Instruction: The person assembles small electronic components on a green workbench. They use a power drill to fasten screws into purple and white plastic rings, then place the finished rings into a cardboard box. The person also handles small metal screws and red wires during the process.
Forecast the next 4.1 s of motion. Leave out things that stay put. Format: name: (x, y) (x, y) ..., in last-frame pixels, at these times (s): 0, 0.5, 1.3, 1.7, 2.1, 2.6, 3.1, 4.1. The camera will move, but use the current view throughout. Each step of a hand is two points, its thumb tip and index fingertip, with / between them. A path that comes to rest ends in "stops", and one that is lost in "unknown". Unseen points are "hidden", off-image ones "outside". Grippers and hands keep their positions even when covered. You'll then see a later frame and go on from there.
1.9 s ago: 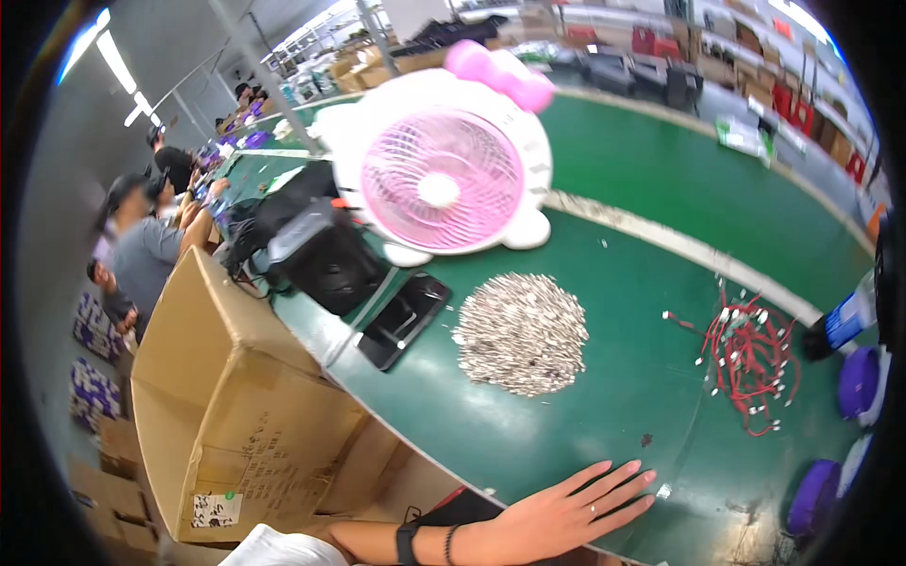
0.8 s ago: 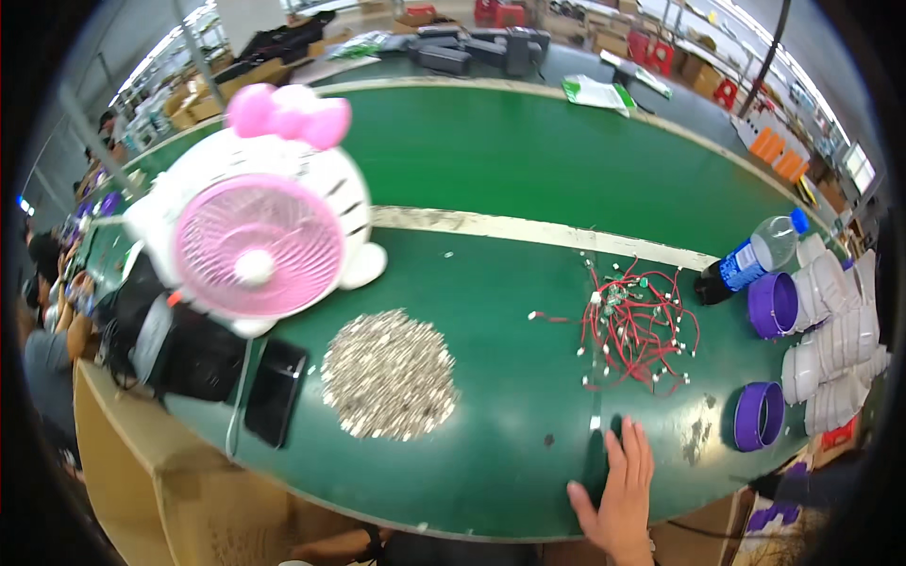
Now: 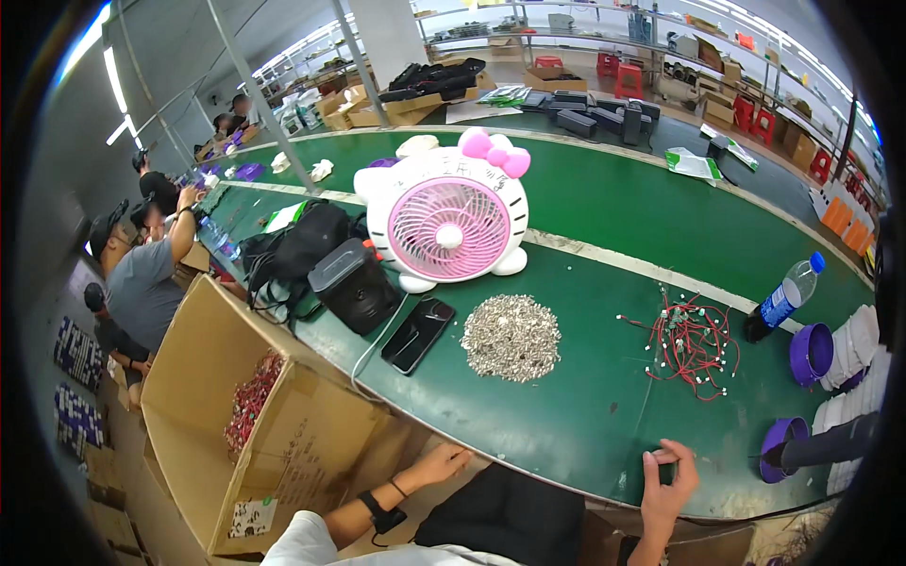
purple plastic ring: hidden hidden hidden hidden hidden (589, 138) (620, 414) (590, 421)
dark gray electric screwdriver: (830, 446) (830, 446) (830, 446) (830, 446) (830, 446) (830, 446) (830, 446) (722, 454)
red wire with white connector: hidden hidden hidden hidden hidden hidden (603, 457) (609, 438)
left hand: (472, 457)/(471, 465) (491, 426)/(554, 421) (632, 279)/(631, 259) (548, 197)/(531, 180) (501, 189)/(476, 182) (579, 173)/(576, 162) (568, 439)/(598, 432) (608, 471)/(610, 463)
right hand: (653, 459)/(668, 442) (535, 473)/(555, 415) (653, 463)/(697, 421) (649, 464)/(683, 425) (643, 472)/(672, 435) (651, 463)/(677, 431) (714, 496)/(764, 493) (689, 431)/(706, 424)

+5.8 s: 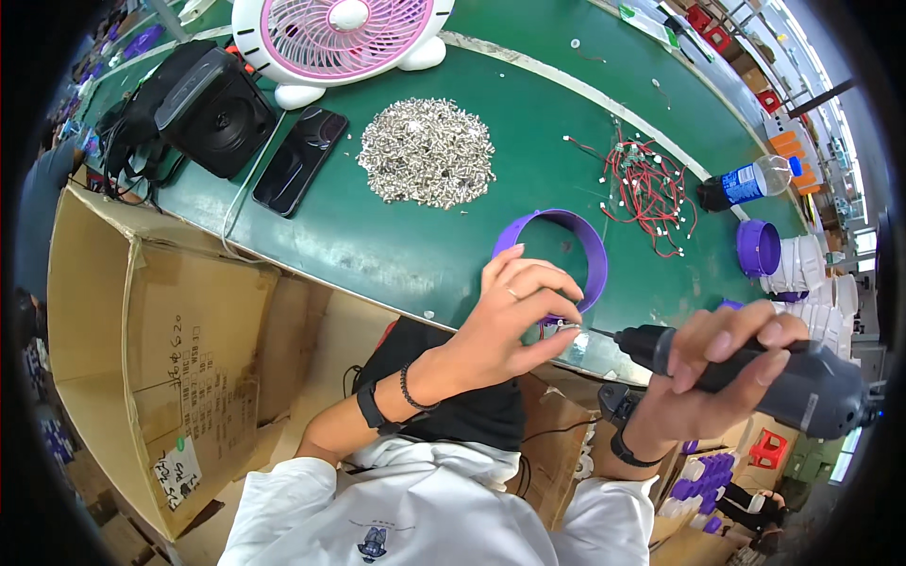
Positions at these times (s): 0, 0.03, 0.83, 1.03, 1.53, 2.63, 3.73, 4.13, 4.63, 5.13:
purple plastic ring: (552, 263) (553, 264) (550, 271) (551, 269) (551, 268) (555, 263) (617, 303) (634, 341) (639, 94) (602, 45)
dark gray electric screwdriver: (750, 374) (750, 369) (722, 352) (718, 352) (718, 349) (847, 366) stops
red wire with white connector: hidden hidden (557, 294) (558, 293) (560, 294) (549, 312) (539, 316) (618, 147) hidden hidden
left hand: (567, 331)/(569, 321) (565, 330)/(567, 320) (553, 338)/(556, 321) (554, 337)/(555, 320) (558, 335)/(563, 318) (479, 178)/(489, 149) (582, 286)/(587, 271) (628, 165)/(631, 124) (597, 101)/(605, 101) (586, 52)/(591, 49)
right hand: (778, 358)/(759, 326) (777, 357)/(758, 324) (726, 333)/(714, 306) (729, 339)/(716, 308) (720, 327)/(716, 310) (625, 325)/(663, 290) (598, 347)/(614, 341) (624, 382)/(636, 378) (610, 409)/(624, 362) (635, 404)/(633, 377)

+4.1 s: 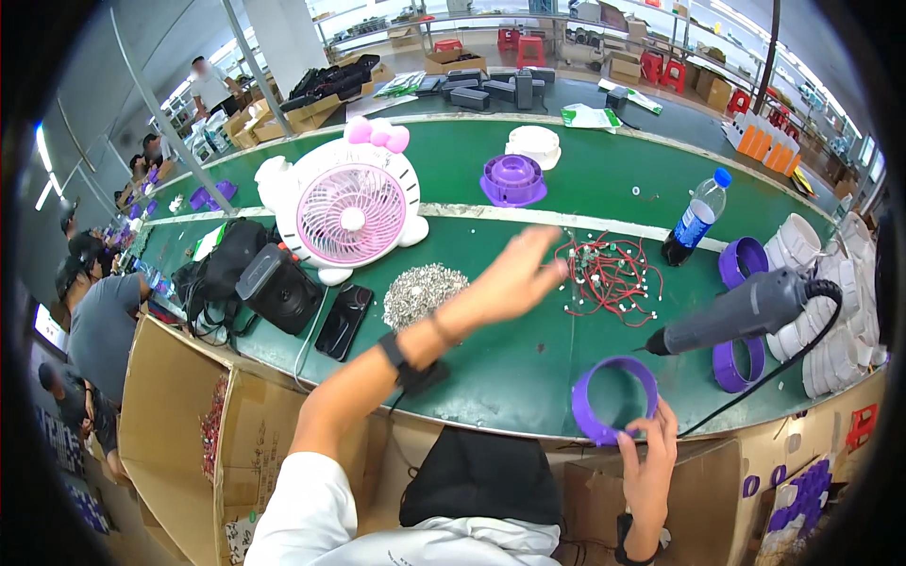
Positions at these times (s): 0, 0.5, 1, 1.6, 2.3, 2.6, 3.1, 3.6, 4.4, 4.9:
purple plastic ring: (614, 402) (559, 207) (541, 167) (557, 166) (579, 170) (586, 171) (602, 171) (615, 175) (651, 173) (661, 157)
white plastic ring: hidden hidden (801, 230) (801, 230) (801, 230) (801, 230) (801, 230) (801, 230) (801, 230) (803, 195)
left hand: (563, 269)/(560, 235) (531, 229)/(538, 225) (531, 179)/(536, 173) (554, 178)/(559, 172) (578, 185)/(584, 179) (584, 185)/(590, 180) (600, 185)/(607, 180) (609, 190)/(620, 185) (640, 174)/(645, 160) (631, 300)/(645, 277)
right hand: (623, 439)/(632, 432) (600, 462)/(605, 421) (640, 455)/(636, 433) (641, 461)/(636, 448) (656, 460)/(652, 443) (660, 461)/(653, 447) (658, 463)/(651, 449) (659, 466)/(654, 457) (815, 296)/(821, 285) (800, 225)/(806, 216)

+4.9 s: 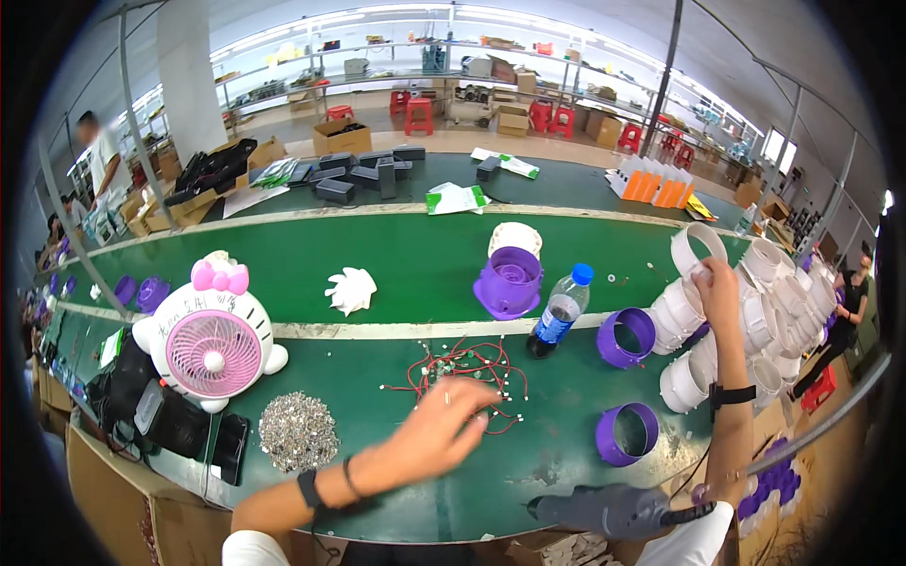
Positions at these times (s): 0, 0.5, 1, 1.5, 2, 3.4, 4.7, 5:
white plastic ring: (698, 250) (559, 216) (541, 240) (557, 235) (565, 234) (633, 240) stops
white plastic fan blade: (351, 290) (351, 290) (351, 290) (351, 290) (351, 290) (458, 359) hidden hidden
left hand: (484, 423)/(497, 400) (431, 528)/(430, 506) (434, 532)/(435, 510) (435, 532)/(436, 510) (433, 531)/(434, 509) (442, 386)/(439, 373) (391, 495)/(388, 504) (388, 487)/(378, 497)
right hand: (697, 278)/(703, 267) (568, 233)/(567, 226) (555, 245)/(554, 236) (567, 246)/(566, 237) (587, 240)/(577, 227) unknown

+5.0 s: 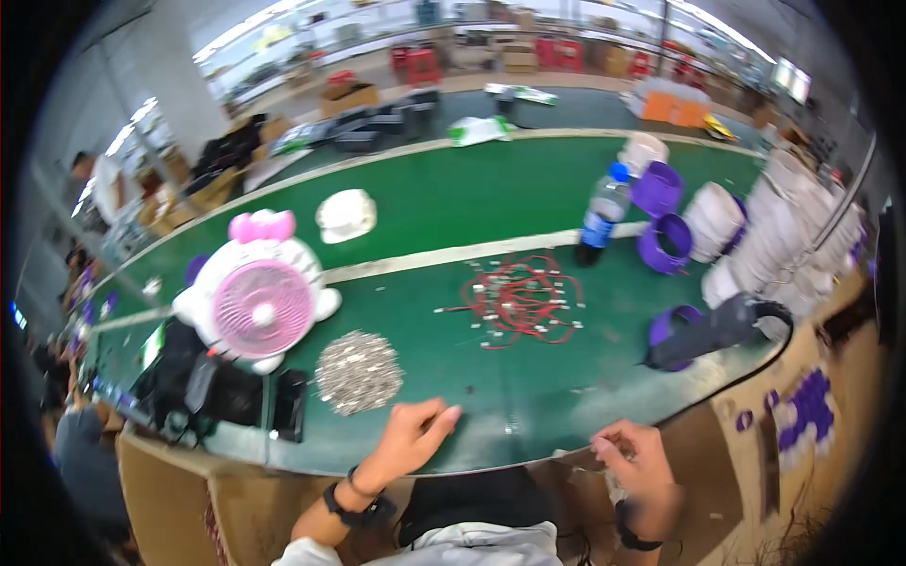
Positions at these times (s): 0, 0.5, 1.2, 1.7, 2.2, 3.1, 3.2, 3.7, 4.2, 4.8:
white plastic ring: (722, 282) (734, 294) (564, 223) (400, 179) (410, 190) (436, 189) (433, 189) (541, 172) stops
purple round plastic base: (174, 293) (174, 293) (174, 293) (174, 293) (174, 293) (273, 250) (283, 246) (327, 231) (337, 225) (337, 225)
left hand: (456, 414)/(446, 428) (458, 439)/(458, 434) (473, 437)/(476, 429) (361, 436)/(357, 429) (363, 439)/(359, 436) (366, 438)/(360, 433) (366, 438)/(360, 433) (359, 437)/(355, 433) (356, 437)/(354, 433) (366, 436)/(364, 430)
right hand: (602, 450)/(601, 445) (736, 301)/(745, 288) (746, 433)/(754, 426) (404, 197)/(404, 191) (405, 200)/(406, 196) (432, 195)/(429, 185) (411, 198)/(407, 182) (361, 249)/(359, 239) (410, 261)/(426, 269) (665, 351)/(674, 336)

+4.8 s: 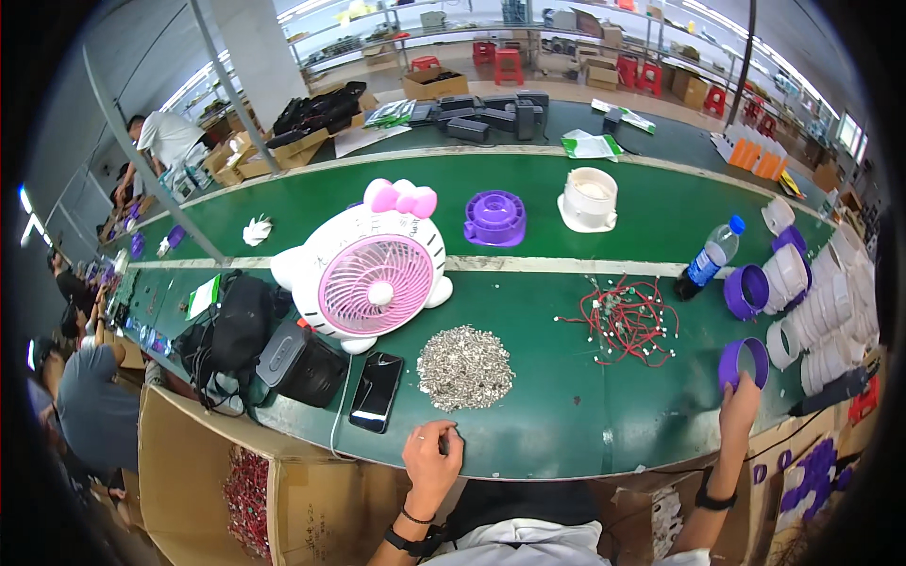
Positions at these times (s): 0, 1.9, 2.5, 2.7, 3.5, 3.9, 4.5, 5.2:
dark gray electric screwdriver: (835, 392) (835, 392) (835, 392) (835, 392) (835, 392) (835, 392) (835, 392) (800, 309)
purple plastic ring: (743, 365) (552, 205) (563, 209) (567, 218) (640, 236) stops
purple plastic ring: (292, 227) (292, 227) (292, 227) (292, 227) (433, 230) (521, 239) (575, 439) (581, 394)
left hand: (451, 432)/(451, 426) (456, 434)/(454, 428) (455, 435)/(453, 430) (454, 434)/(452, 427) (441, 433)/(438, 428) (454, 432)/(449, 423) (561, 473)/(564, 456) (583, 437)/(586, 426)
right hand: (726, 387)/(736, 374) (540, 217)/(546, 203) (553, 213)/(563, 208) (555, 196)/(562, 190) (450, 246)/(441, 218) (516, 249)/(543, 252) (646, 461)/(666, 449) (778, 315)/(801, 310)

